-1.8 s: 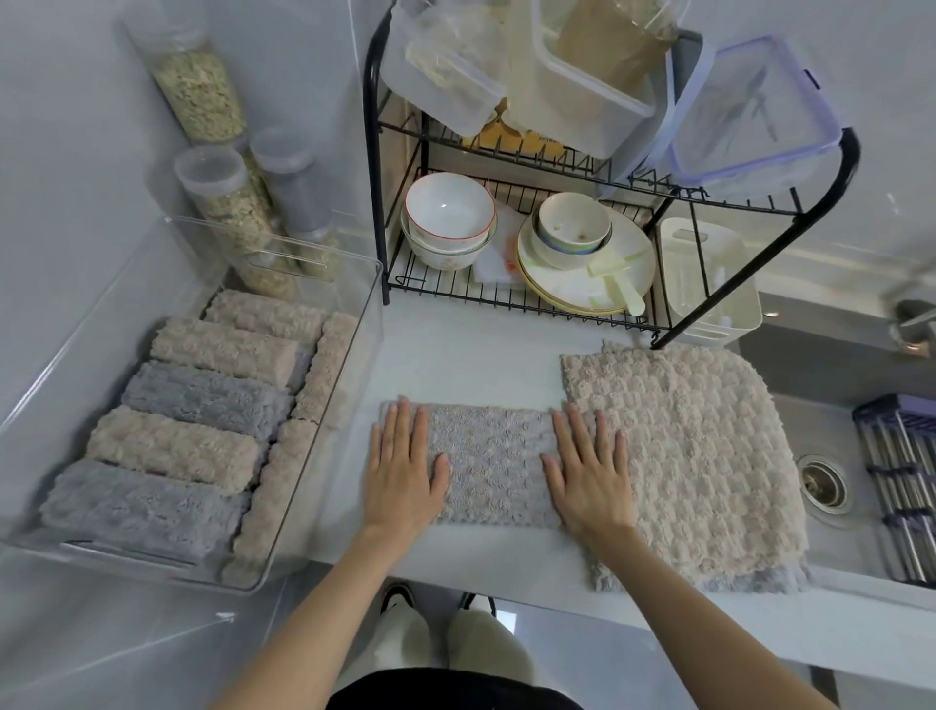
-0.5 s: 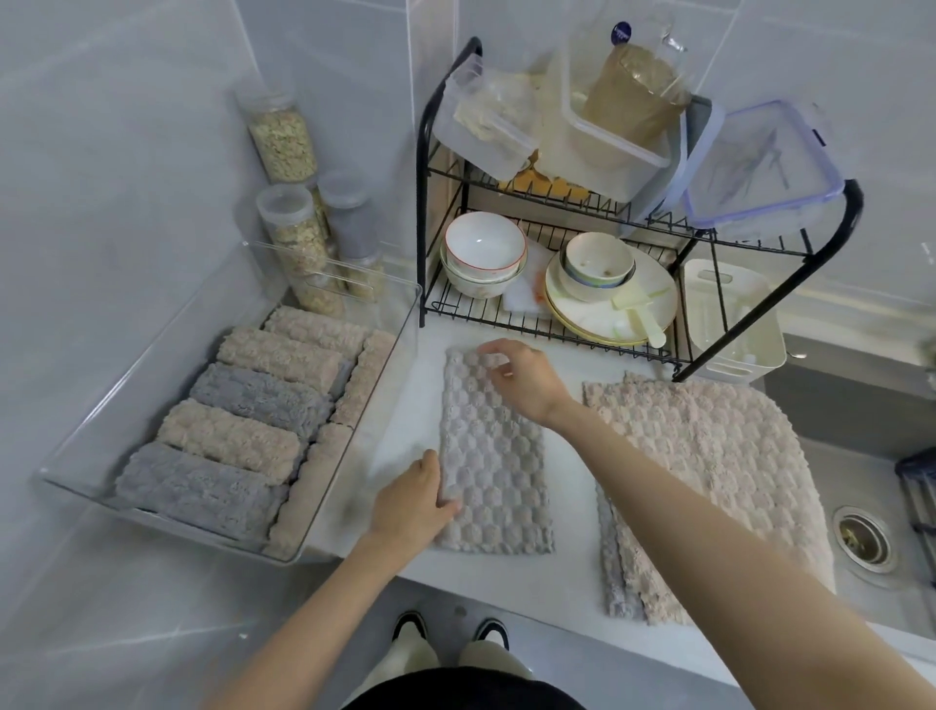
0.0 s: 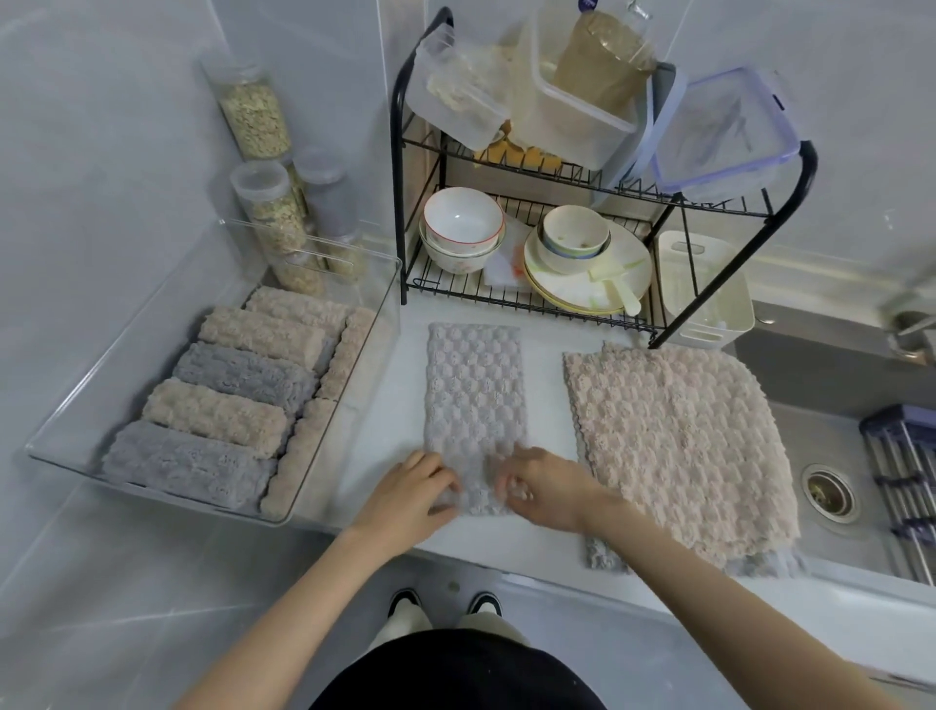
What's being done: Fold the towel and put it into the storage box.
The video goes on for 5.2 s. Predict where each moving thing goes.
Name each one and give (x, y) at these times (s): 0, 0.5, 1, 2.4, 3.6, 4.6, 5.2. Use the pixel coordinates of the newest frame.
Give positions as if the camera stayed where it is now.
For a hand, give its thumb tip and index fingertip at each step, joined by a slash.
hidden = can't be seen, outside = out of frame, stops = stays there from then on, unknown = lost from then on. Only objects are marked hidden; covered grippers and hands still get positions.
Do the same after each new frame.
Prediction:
gray textured towel: (475, 417) (477, 419) (477, 412) (478, 398) stops
left hand: (461, 502)/(460, 481) (434, 515)/(447, 495) (436, 479)/(435, 475) (435, 435)/(422, 451) (437, 451)/(436, 442) (435, 417)/(424, 429) (430, 435)/(440, 422)
right hand: (508, 492)/(495, 484) (530, 501)/(509, 484) (519, 489)/(510, 466) (471, 485)/(447, 453) (519, 453)/(501, 433) (471, 462)/(450, 433) (518, 465)/(504, 429)

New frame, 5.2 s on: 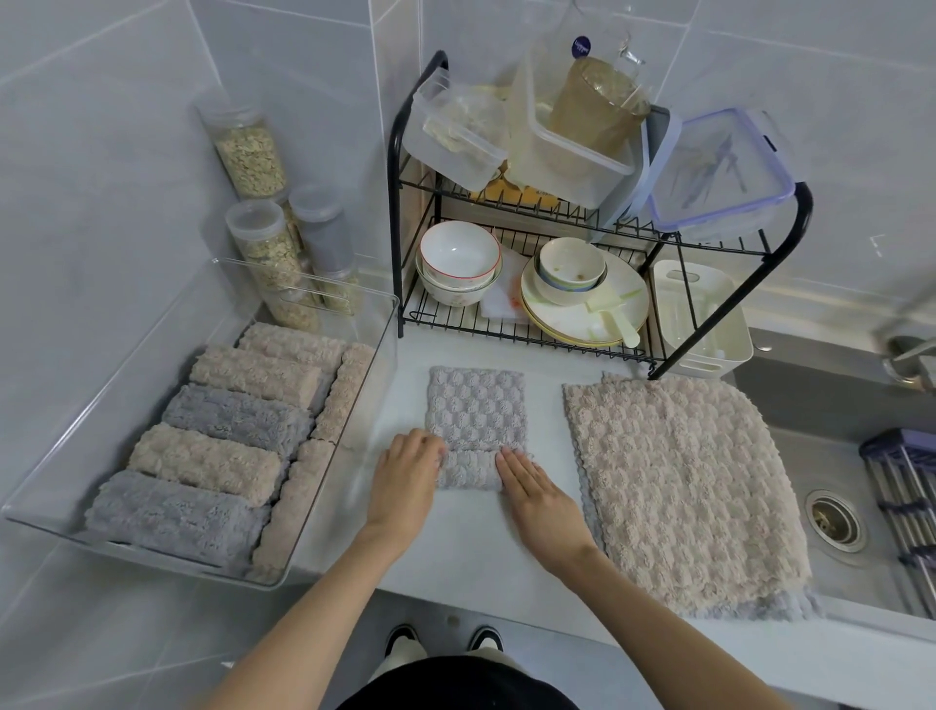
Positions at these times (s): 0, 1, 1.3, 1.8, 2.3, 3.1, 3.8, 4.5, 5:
gray textured towel: (477, 429) (477, 449) (476, 449) (479, 443) (477, 447) (481, 472) (487, 454) (384, 337) (307, 341)
left hand: (428, 475)/(439, 461) (436, 470)/(420, 486) (435, 463)/(418, 486) (435, 459)/(421, 482) (427, 492)/(450, 466) (438, 471)/(411, 494) (442, 453)/(433, 458) (313, 302)/(306, 300) (220, 312)/(227, 304)
right hand: (520, 504)/(505, 467) (525, 474)/(521, 462) (527, 471)/(519, 449) (492, 505)/(465, 470) (534, 515)/(504, 466) (528, 479)/(549, 492) (529, 452)/(543, 458) (412, 328)/(436, 315) (319, 328)/(325, 314)

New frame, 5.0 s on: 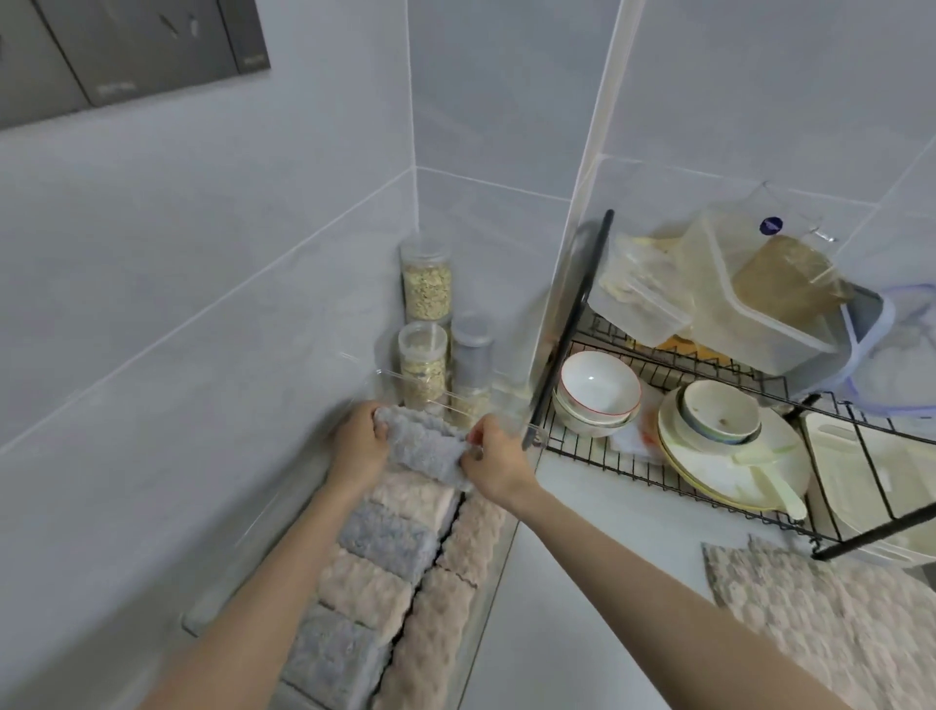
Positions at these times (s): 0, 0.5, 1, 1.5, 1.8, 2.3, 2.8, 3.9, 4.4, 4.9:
gray textured towel: (427, 445) (429, 458) (425, 460) (432, 454) (398, 438) stops
beige textured towel: (826, 629) (826, 629) (826, 629) (826, 629) (826, 629) (826, 629) (818, 680) (812, 614) (682, 507) (640, 450)
left hand: (377, 423)/(381, 414) (366, 475)/(383, 444) (379, 484)/(393, 443) (394, 437)/(399, 395) (466, 419)/(474, 387) (671, 537)/(681, 512) outside (793, 643)/(812, 646) (649, 465)/(663, 479) (594, 423)/(601, 421)
right hand: (468, 454)/(473, 440) (465, 448)/(459, 436) (457, 478)/(437, 457) (467, 452)/(447, 428) (551, 448)/(530, 434) (776, 615)/(749, 599) outside outside outside (932, 520)/(905, 525)

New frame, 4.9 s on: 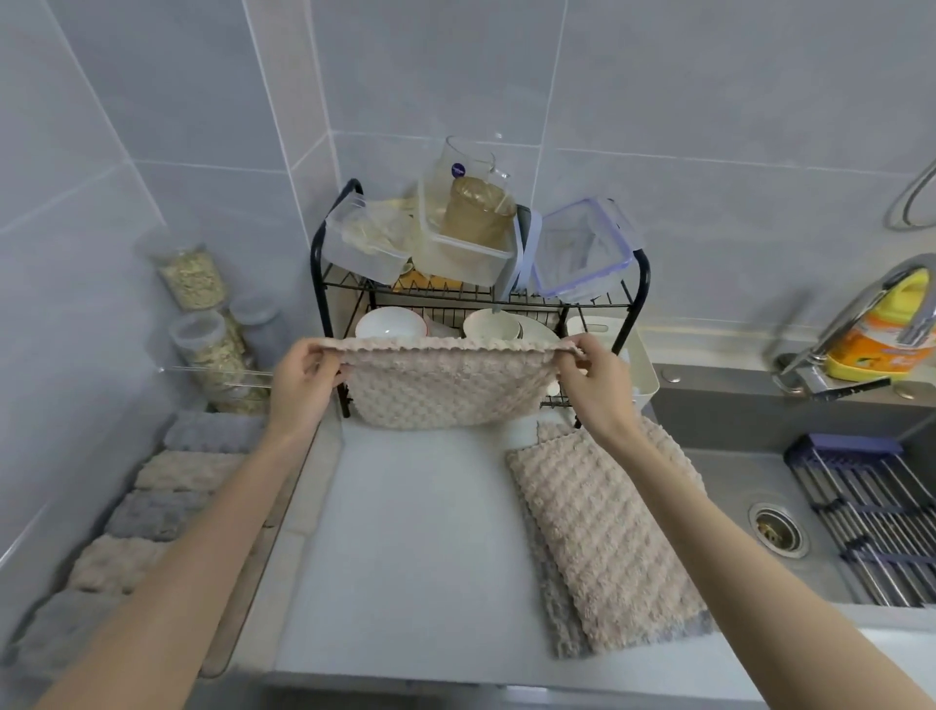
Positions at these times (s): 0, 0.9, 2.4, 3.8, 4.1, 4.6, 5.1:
beige textured towel: (446, 381) (459, 545) (474, 534) (447, 538) (446, 528) stops
left hand: (335, 351)/(341, 349) (351, 550)/(344, 573) (426, 522)/(433, 501) (425, 569)/(413, 532) (427, 562)/(418, 519) (401, 605)/(413, 586) (408, 652)/(417, 605)
right hand: (566, 353)/(553, 362) (533, 509)/(556, 529) (532, 494)/(545, 518) (461, 573)/(466, 521) (471, 558)/(468, 511) (493, 643)/(474, 621) (484, 612)/(477, 614)

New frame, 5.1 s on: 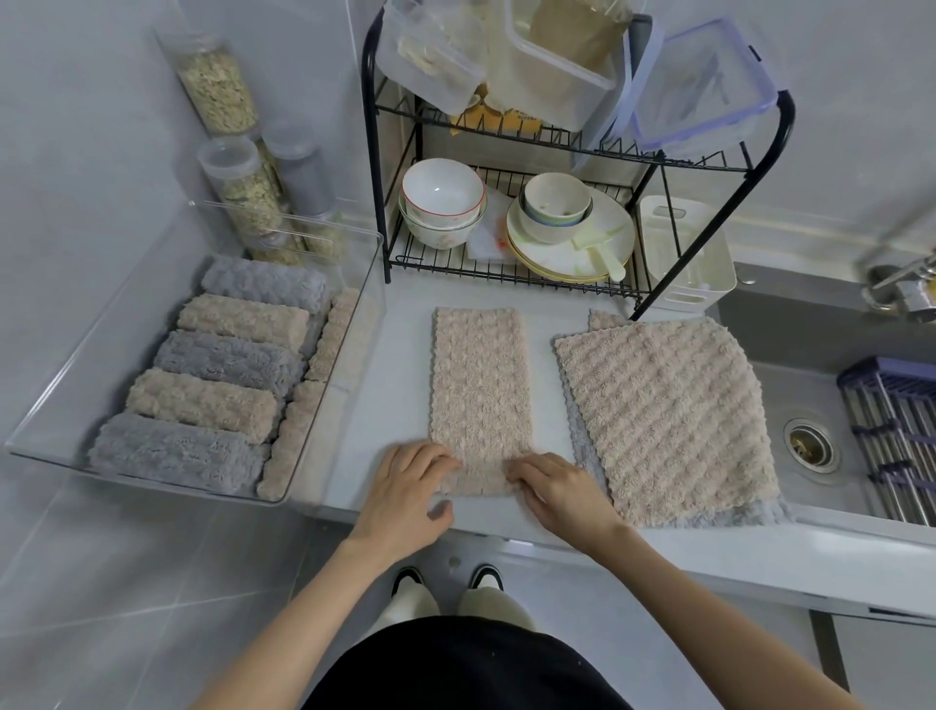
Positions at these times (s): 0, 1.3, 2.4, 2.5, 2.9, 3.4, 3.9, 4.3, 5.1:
beige textured towel: (481, 401) (481, 388) (482, 382) (481, 381) (480, 382) (480, 379) (484, 392) stops
left hand: (446, 505)/(456, 467) (442, 452)/(437, 451) (437, 422)/(431, 434) (437, 421)/(430, 432) (436, 445)/(449, 435) (437, 446)/(449, 427) (445, 427)/(427, 453) (445, 422)/(430, 449) (441, 445)/(460, 431)
right hand: (522, 481)/(514, 481) (529, 456)/(519, 450) (476, 474)/(456, 437) (490, 475)/(471, 435) (530, 470)/(508, 430) (527, 442)/(509, 423) (531, 422)/(535, 431) (514, 443)/(489, 414) (513, 458)/(504, 426)

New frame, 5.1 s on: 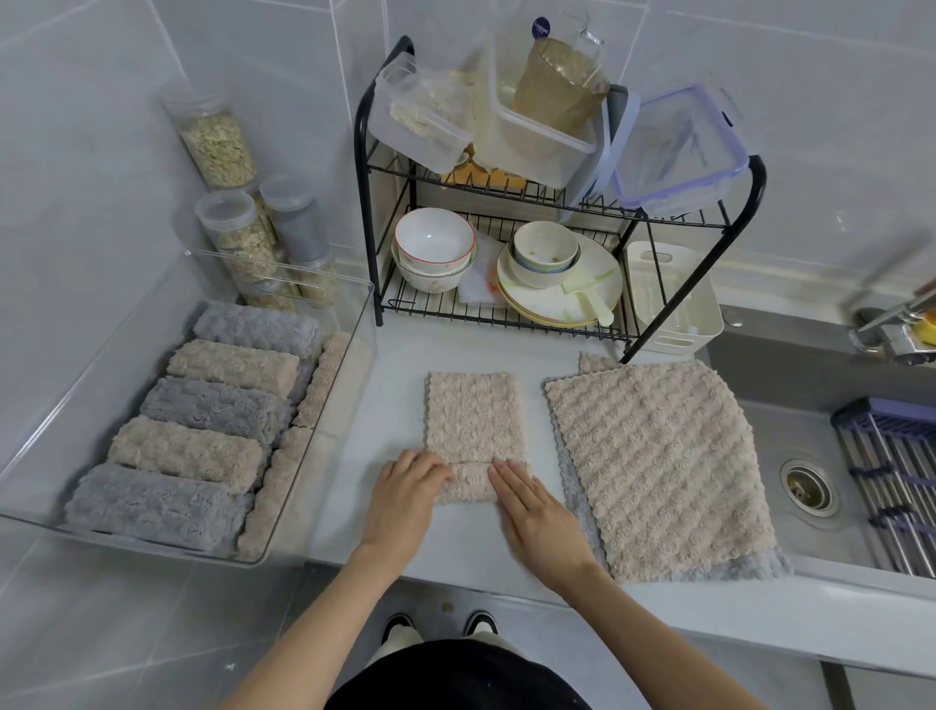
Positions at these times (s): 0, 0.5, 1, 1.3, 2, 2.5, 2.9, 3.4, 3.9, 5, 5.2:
beige textured towel: (474, 436) (474, 431) (475, 450) (473, 448) (476, 448) (474, 447) (480, 449) (478, 465) (475, 470) (263, 435) (267, 466)
left hand: (430, 493)/(448, 479) (440, 484)/(446, 467) (438, 468)/(424, 482) (437, 466)/(422, 484) (438, 462)/(420, 467) (434, 497)/(445, 462) (439, 457)/(425, 474) (430, 453)/(419, 474) (428, 460)/(416, 468) (214, 474)/(222, 477) (219, 513)/(219, 519)
right hand: (503, 507)/(493, 473) (523, 480)/(511, 462) (523, 463)/(530, 467) (510, 472)/(483, 451) (522, 509)/(493, 475) (525, 486)/(501, 443) (529, 458)/(526, 455) (521, 448)/(528, 451) (525, 448)/(536, 460) (270, 366)/(267, 357) (287, 410)/(287, 417)

